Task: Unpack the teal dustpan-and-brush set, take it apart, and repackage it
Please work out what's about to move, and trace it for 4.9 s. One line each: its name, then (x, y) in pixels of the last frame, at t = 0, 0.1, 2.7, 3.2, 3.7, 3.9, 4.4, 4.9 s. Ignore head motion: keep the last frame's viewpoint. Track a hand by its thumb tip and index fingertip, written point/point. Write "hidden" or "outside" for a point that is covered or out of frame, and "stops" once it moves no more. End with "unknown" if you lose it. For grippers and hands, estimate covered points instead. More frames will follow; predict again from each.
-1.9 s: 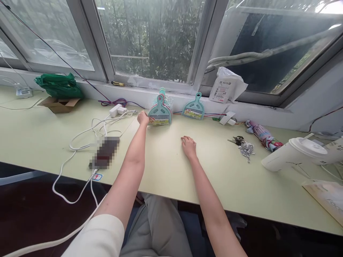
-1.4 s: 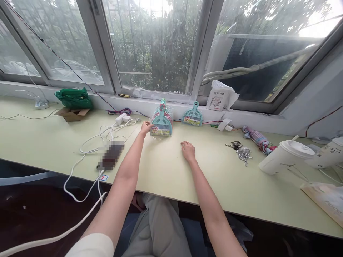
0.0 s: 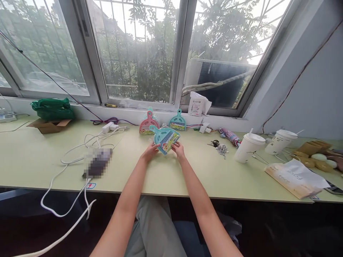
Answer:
teal dustpan: (166, 138) (167, 139) hidden (163, 147) (162, 142) (163, 141) (167, 144) (164, 142)
teal brush with blue bristles: (164, 137) (165, 138) hidden (162, 146) (162, 141) (163, 141) (167, 144) (164, 141)
colorful paper label: (170, 143) (171, 144) (206, 155) stops
clear plastic bag: (165, 138) (166, 139) (117, 135) stops
right hand: (171, 144)/(174, 142) (171, 144)/(175, 142) (174, 220)/(168, 223) unknown

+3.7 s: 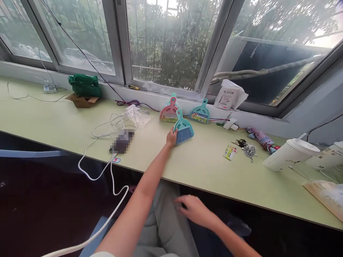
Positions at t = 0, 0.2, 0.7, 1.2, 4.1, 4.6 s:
teal dustpan: (183, 130) (185, 129) (189, 133) (187, 130) (178, 138) (178, 138)
teal brush with blue bristles: (183, 129) (185, 129) (189, 133) (187, 130) (206, 145) (206, 145)
left hand: (177, 128)/(176, 127) (181, 130)/(179, 127) (184, 129)/(185, 127) (176, 129)/(177, 124) (165, 131)/(166, 132) (165, 132)/(166, 132)
right hand: (179, 209)/(173, 208) (192, 141)/(188, 140) (193, 127)/(193, 130) (192, 125)/(192, 128) unknown

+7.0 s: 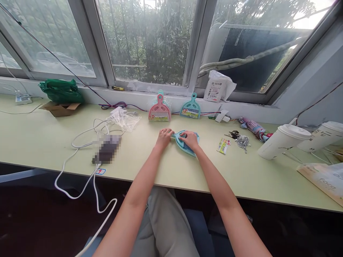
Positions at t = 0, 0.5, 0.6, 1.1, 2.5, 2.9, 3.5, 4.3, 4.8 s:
teal dustpan: (186, 143) (185, 143) (185, 143) (182, 134) (160, 125) (165, 127) (174, 130) (180, 130) (184, 130)
teal brush with blue bristles: (184, 142) (185, 143) (185, 142) (182, 132) (159, 124) (164, 126) (173, 128) (178, 128) (182, 128)
colorful paper label: (223, 146) (223, 146) (223, 146) (223, 146) (181, 137) (179, 128) (179, 134) (185, 131) (188, 133)
clear plastic bag: (125, 119) (125, 119) (125, 119) (125, 119) (125, 119) (125, 119) (125, 119) (125, 119) (133, 128)
left hand: (171, 137)/(175, 133) (171, 139)/(176, 141) (171, 139)/(176, 140) (178, 134)/(177, 131) (158, 129)/(157, 125) unknown
right hand: (180, 137)/(180, 137) (178, 139)/(179, 139) (178, 139)/(179, 139) (194, 127)/(196, 124) (183, 138)/(180, 136) (178, 132)/(177, 126) (178, 133)/(181, 130) (184, 134)/(186, 131) (186, 134)/(189, 132)

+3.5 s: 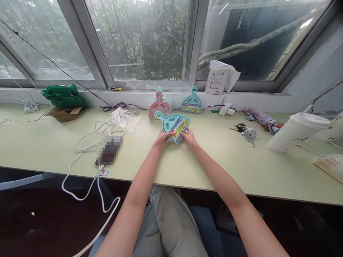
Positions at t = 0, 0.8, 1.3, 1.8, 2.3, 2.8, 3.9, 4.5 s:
teal dustpan: (175, 127) (182, 127) (185, 126) (183, 127) (172, 132) (176, 129) (173, 131) (174, 127)
teal brush with blue bristles: (173, 126) (179, 125) (183, 124) (181, 125) (170, 131) (173, 128) (171, 129) (172, 125)
colorful paper label: (180, 131) (186, 128) (189, 129) (187, 129) (178, 133) (180, 130) stops
clear plastic bag: (126, 119) (126, 119) (133, 129) (136, 129) (139, 129) (153, 121) (159, 123) (162, 117)
left hand: (176, 133)/(171, 124) (149, 127)/(146, 123) (145, 129)/(141, 129) unknown
right hand: (179, 131)/(182, 126) (185, 131)/(188, 128) (188, 131)/(191, 128) (187, 131)/(190, 128) (179, 134)/(180, 130) (179, 132)/(181, 129) (175, 133)/(177, 128) (175, 132)/(177, 130)

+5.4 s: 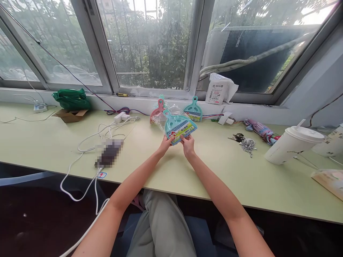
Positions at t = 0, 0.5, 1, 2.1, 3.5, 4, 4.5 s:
teal dustpan: (178, 127) (179, 127) (178, 128) (181, 124) (176, 134) (173, 132) (178, 135)
teal brush with blue bristles: (177, 125) (177, 125) (176, 126) (180, 122) (176, 131) (172, 130) (178, 133)
colorful paper label: (182, 132) (183, 131) (181, 133) (183, 132) (176, 139) (174, 137) (179, 140)
clear plastic bag: (170, 121) (172, 121) (171, 122) (180, 123) (175, 134) (172, 132) (177, 135)
left hand: (177, 137)/(174, 132) (176, 134)/(174, 130) (174, 134)/(170, 130) (174, 133)/(176, 129) (171, 139)/(170, 135) (168, 138)/(170, 137) (173, 138)/(174, 136)
right hand: (181, 134)/(183, 132) (182, 134)/(185, 131) (180, 135)/(183, 132) (186, 132)/(189, 129) (185, 138)/(184, 138) (186, 136)/(184, 133) (188, 136)/(189, 133)

